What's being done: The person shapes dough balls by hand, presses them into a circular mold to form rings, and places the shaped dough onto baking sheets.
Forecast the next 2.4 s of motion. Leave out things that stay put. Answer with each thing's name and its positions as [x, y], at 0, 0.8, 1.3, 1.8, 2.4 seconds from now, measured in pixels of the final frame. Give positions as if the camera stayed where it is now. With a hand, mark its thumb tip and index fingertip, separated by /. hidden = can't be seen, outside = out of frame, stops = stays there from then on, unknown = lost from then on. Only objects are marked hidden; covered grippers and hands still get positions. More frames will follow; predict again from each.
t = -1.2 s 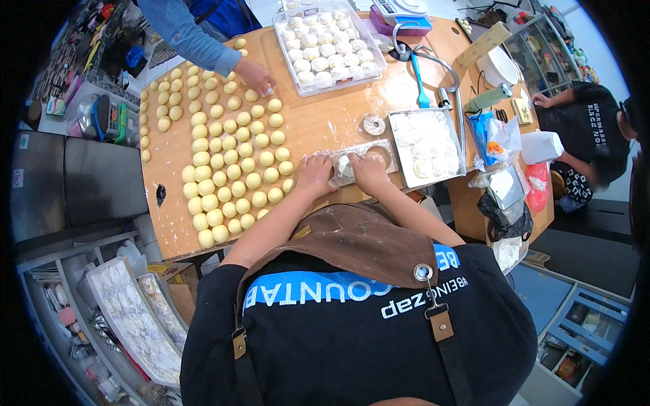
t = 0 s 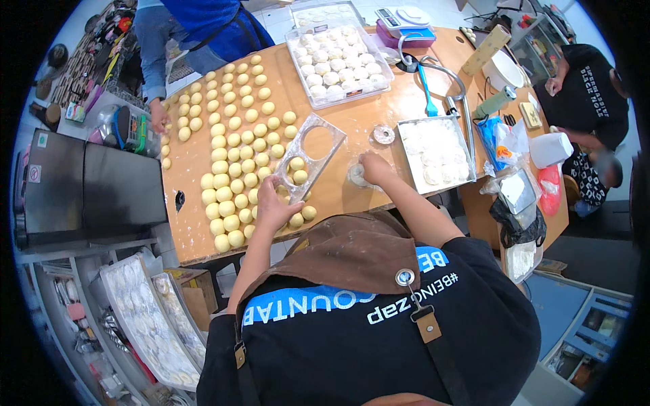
clear plastic mold with round holes: [308, 158] [367, 175] [376, 176] stops
floured white dough piece: [359, 175] [400, 147] [387, 152] [419, 142] [435, 139]
left hand: [300, 203]/[275, 179] [337, 202]/[333, 175] [386, 161]/[381, 143] [415, 148]/[412, 134] [432, 138]/[430, 130]
right hand: [368, 169]/[363, 164] [405, 150]/[403, 139] [392, 161]/[392, 146] [422, 150]/[429, 135] [434, 145]/[442, 129]

